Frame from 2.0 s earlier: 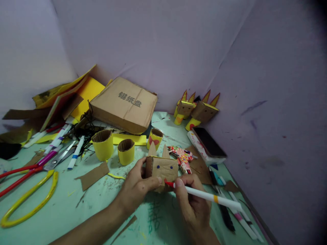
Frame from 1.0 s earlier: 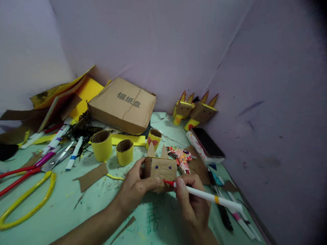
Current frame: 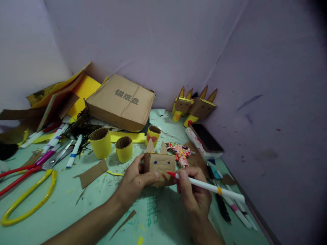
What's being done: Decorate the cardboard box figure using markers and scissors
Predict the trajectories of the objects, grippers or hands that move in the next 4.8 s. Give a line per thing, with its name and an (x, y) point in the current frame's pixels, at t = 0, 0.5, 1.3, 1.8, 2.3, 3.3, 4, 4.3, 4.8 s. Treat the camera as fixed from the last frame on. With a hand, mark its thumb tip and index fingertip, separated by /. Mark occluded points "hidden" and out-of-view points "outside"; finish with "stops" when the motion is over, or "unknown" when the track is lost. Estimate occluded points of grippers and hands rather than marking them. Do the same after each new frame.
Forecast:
white marker with red tip: (206, 186) (187, 176) (185, 178) (185, 178) (188, 176) (200, 189) stops
right hand: (182, 171)/(178, 180) (169, 171)/(176, 161) (165, 177)/(178, 167) (165, 177)/(178, 168) (168, 170)/(177, 168) (173, 175)/(171, 178) (173, 174)/(172, 180) (172, 171)/(170, 178) (172, 174)/(169, 180)

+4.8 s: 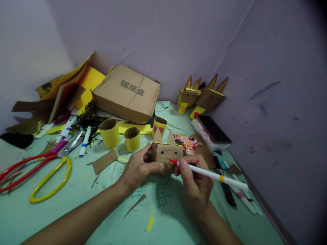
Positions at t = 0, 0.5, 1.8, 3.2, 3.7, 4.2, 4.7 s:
white marker with red tip: (208, 174) (205, 170) (201, 169) (201, 169) (214, 180) (185, 166) (187, 168)
right hand: (181, 162)/(178, 167) (177, 159)/(176, 166) (175, 159)/(175, 165) (174, 158)/(174, 165) (185, 164)/(182, 169) (169, 160)/(179, 146) (169, 160)/(179, 150)

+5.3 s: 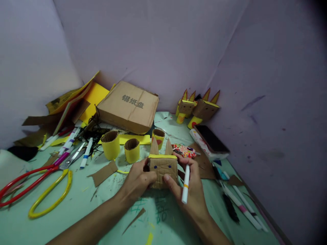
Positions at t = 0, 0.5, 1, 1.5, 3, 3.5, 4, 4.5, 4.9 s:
white marker with red tip: (186, 184) (188, 181) (188, 181) (240, 198) (200, 179) stops
right hand: (166, 174)/(178, 163) (166, 174)/(178, 162) (168, 172)/(178, 162) (217, 176)/(195, 164) (173, 170)/(172, 178) stops

